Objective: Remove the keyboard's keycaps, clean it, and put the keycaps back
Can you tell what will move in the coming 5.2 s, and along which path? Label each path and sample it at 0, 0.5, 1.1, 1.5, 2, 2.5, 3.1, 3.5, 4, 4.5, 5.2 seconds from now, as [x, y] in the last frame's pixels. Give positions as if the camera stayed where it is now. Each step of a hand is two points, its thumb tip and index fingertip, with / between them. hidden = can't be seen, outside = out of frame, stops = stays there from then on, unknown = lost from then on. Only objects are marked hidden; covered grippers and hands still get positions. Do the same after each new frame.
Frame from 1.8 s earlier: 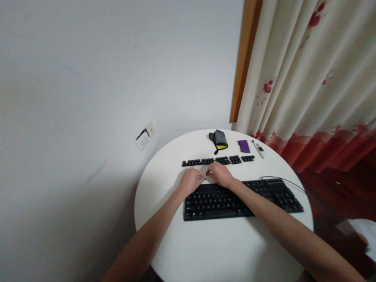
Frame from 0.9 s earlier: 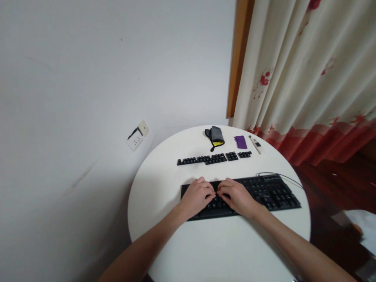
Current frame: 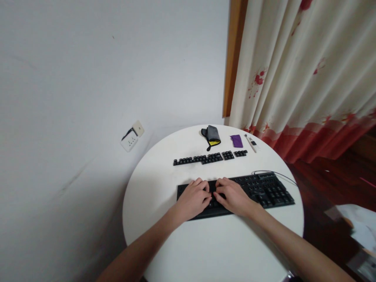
black keycap: [203, 163] [203, 163] [203, 165] [212, 178] [219, 191] [221, 194] hidden hidden hidden hidden hidden
black keycap: [206, 162] [207, 163] [208, 163] [216, 176] [225, 191] [224, 193] hidden hidden hidden hidden hidden
black keycap: hidden hidden hidden [210, 161] [210, 161] [210, 161] [210, 161] [210, 161] [214, 167] [230, 189] [231, 191]
black keycap: hidden hidden hidden [214, 161] [214, 161] [214, 161] [214, 161] [215, 164] [217, 167] [234, 185] [235, 190]
left hand: [212, 197]/[211, 201] [201, 166]/[203, 164] [203, 167]/[204, 168] [213, 179]/[213, 178] [220, 192]/[221, 194] [221, 194]/[221, 196] [210, 169]/[212, 163] [208, 165]/[210, 161] [211, 167]/[212, 169] [230, 190]/[231, 191] [230, 190]/[232, 194]
right hand: [215, 194]/[217, 198] [210, 170]/[208, 165] [209, 167]/[209, 169] [217, 176]/[216, 177] [224, 191]/[223, 193] [224, 192]/[224, 196] [222, 172]/[218, 166] [217, 166]/[213, 161] [217, 170]/[216, 172] [233, 185]/[232, 187] [236, 190]/[233, 193]

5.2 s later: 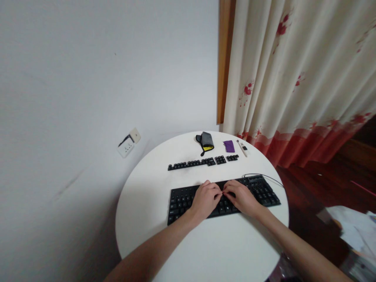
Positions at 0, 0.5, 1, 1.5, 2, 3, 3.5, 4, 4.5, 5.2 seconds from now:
black keycap: [209, 164] [209, 164] [209, 164] [210, 166] [219, 176] [232, 192] hidden hidden hidden hidden
black keycap: [213, 164] [213, 164] [213, 164] [214, 166] [223, 174] [234, 191] hidden hidden hidden hidden
black keycap: hidden hidden hidden hidden [218, 163] [218, 163] [218, 163] [219, 163] [227, 170] [242, 188]
black keycap: hidden hidden hidden hidden [222, 162] [222, 162] [222, 162] [222, 163] [231, 168] [245, 186]
left hand: [221, 193]/[223, 197] [222, 196]/[222, 197] [209, 171]/[210, 166] [209, 169]/[211, 166] [218, 177]/[219, 177] [233, 194]/[231, 195] [221, 171]/[222, 168] [218, 165]/[220, 164] [227, 171]/[227, 171] [241, 189]/[243, 191]
right hand: [226, 193]/[224, 196] [226, 194]/[225, 198] [220, 172]/[217, 166] [216, 168]/[214, 167] [224, 174]/[223, 174] [236, 192]/[233, 194] [230, 173]/[227, 171] [226, 166]/[222, 164] [232, 170]/[230, 169] [247, 187]/[244, 188]

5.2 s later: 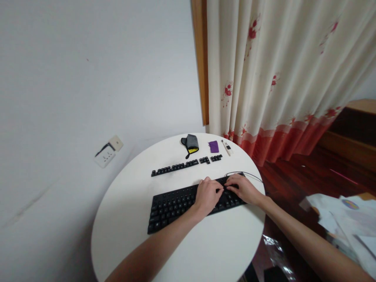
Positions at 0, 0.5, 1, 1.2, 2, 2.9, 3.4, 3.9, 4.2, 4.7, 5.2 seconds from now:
black keycap: [209, 162] [209, 162] [209, 162] [209, 162] [209, 162] [209, 162] [230, 185] [228, 185] [229, 185] hidden hidden
left hand: [223, 189]/[225, 191] [223, 189]/[224, 192] [223, 191]/[225, 192] [223, 192]/[225, 191] [223, 194]/[225, 188] [222, 195]/[225, 190] [229, 199]/[229, 187] [229, 199]/[228, 188] [229, 199]/[228, 187] [229, 199]/[228, 188] [216, 169]/[216, 162]
right hand: [228, 187]/[225, 188] [227, 187]/[225, 191] [228, 187]/[226, 191] [228, 187]/[226, 191] [219, 171]/[215, 168] [211, 163]/[209, 164] [232, 185]/[229, 187] [231, 185]/[228, 190] [232, 185]/[228, 188] [232, 188]/[228, 190] [226, 166]/[222, 163]

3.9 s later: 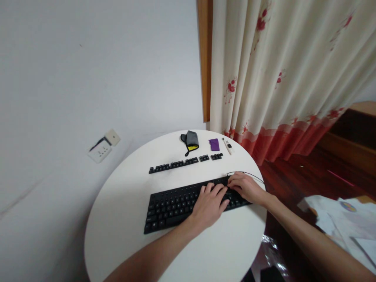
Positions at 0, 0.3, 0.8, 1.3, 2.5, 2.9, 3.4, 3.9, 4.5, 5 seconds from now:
black keycap: [213, 158] [213, 158] [213, 158] hidden [233, 178] [238, 184] hidden hidden hidden hidden
black keycap: [217, 157] [217, 157] [217, 157] hidden [239, 173] [241, 182] hidden hidden hidden hidden
black keycap: [220, 157] [220, 157] [220, 157] [220, 157] [220, 157] [220, 157] [220, 157] [220, 157] [220, 159] [242, 178]
left hand: [229, 200]/[229, 188] [229, 200]/[229, 188] [229, 200]/[228, 188] [216, 168]/[216, 161] [231, 179]/[233, 179] [237, 184]/[239, 186] [239, 188]/[239, 190] [222, 193]/[226, 192] [199, 194]/[204, 196] [197, 196]/[202, 198]
right hand: [231, 186]/[228, 190] [233, 185]/[229, 189] [232, 189]/[228, 190] [226, 165]/[223, 162] [238, 173]/[237, 174] [242, 183]/[241, 186] [243, 185]/[242, 189] [224, 160]/[221, 157] [221, 159]/[220, 160] [243, 178]/[241, 178]

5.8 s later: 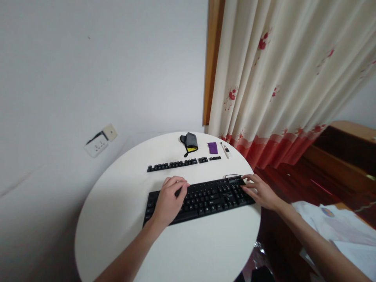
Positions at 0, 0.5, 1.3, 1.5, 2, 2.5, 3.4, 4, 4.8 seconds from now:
black keycap: [149, 171] [149, 171] [149, 171] [149, 171] [147, 176] [154, 191] [156, 201] [155, 202] hidden
black keycap: [152, 170] [152, 170] [152, 170] [152, 170] [151, 177] [159, 188] [160, 199] [160, 201] hidden
left hand: [187, 185]/[191, 187] [145, 203]/[145, 199] [145, 176]/[147, 171] [146, 179]/[149, 172] [146, 179]/[150, 174] [153, 191]/[155, 191] [156, 201]/[159, 201] [154, 203]/[157, 206] [154, 179]/[157, 171]
right hand: [245, 187]/[242, 190] [239, 197]/[240, 184] [191, 181]/[189, 173] [160, 184]/[160, 174] [153, 179]/[154, 180] [160, 189]/[159, 189] [163, 199]/[161, 203] [161, 201]/[163, 206] [158, 178]/[160, 172]

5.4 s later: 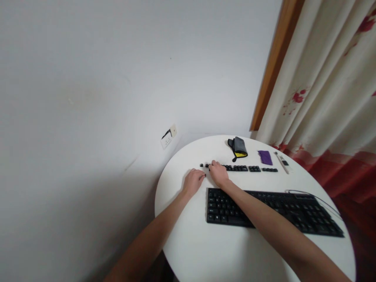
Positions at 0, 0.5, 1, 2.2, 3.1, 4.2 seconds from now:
black keycap: [205, 176] [218, 191] [220, 193] [220, 195] hidden hidden
black keycap: [210, 169] [222, 185] [224, 193] [223, 196] hidden hidden
black keycap: hidden [214, 168] [214, 168] [214, 168] [214, 168] [228, 193]
black keycap: hidden [217, 168] [217, 168] [217, 168] hidden [236, 190]
left hand: [204, 176]/[207, 176] [219, 192]/[221, 193] [221, 194]/[222, 197] [220, 195]/[221, 198] [211, 173]/[214, 166] [230, 194]/[231, 196]
right hand: [211, 169]/[209, 170] [224, 186]/[221, 184] [225, 195]/[222, 196] [224, 195]/[224, 198] [218, 174]/[217, 167] [236, 192]/[234, 194]

